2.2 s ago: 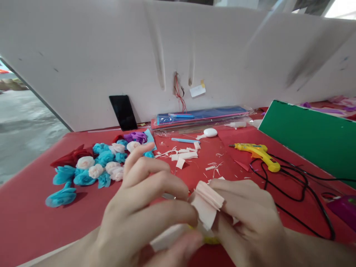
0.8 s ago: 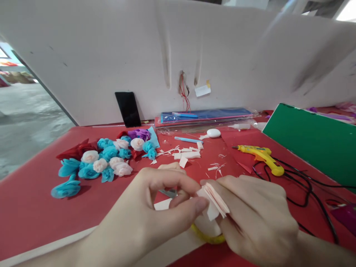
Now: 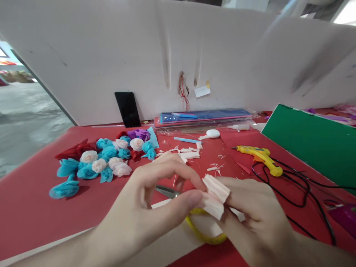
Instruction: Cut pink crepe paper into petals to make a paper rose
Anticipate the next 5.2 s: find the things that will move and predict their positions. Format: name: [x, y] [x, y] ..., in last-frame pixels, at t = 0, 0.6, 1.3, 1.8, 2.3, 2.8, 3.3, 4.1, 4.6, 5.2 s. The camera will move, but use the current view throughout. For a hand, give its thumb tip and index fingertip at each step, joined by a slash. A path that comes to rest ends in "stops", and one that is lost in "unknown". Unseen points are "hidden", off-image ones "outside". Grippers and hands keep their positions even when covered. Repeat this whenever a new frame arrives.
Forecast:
folded pale pink crepe paper: [214, 197] [213, 207] [215, 202] [210, 202] [205, 190] [206, 186] [204, 201] [203, 214] [206, 208] [203, 211]
left hand: [204, 191]/[203, 200] [212, 216]/[221, 213] [206, 211]/[228, 210] [202, 207]/[229, 203] [201, 192]/[216, 195] [201, 197]/[216, 194] [192, 208]/[230, 203] [197, 217]/[241, 222] [191, 216]/[236, 200] [192, 219]/[235, 219]
right hand: [210, 198]/[216, 225] [210, 205]/[206, 226] [198, 210]/[204, 231] [195, 214]/[193, 234] [195, 204]/[183, 223] [196, 204]/[200, 232] [197, 209]/[209, 238] [202, 216]/[209, 247] [203, 211]/[202, 236] [206, 216]/[220, 241]

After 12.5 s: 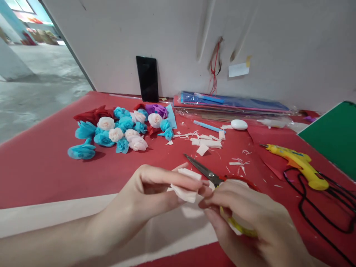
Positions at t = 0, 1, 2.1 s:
folded pale pink crepe paper: [187, 187] [214, 206] [212, 209]
right hand: [211, 210]/[203, 214] [221, 220]/[247, 260] [214, 216]/[214, 240]

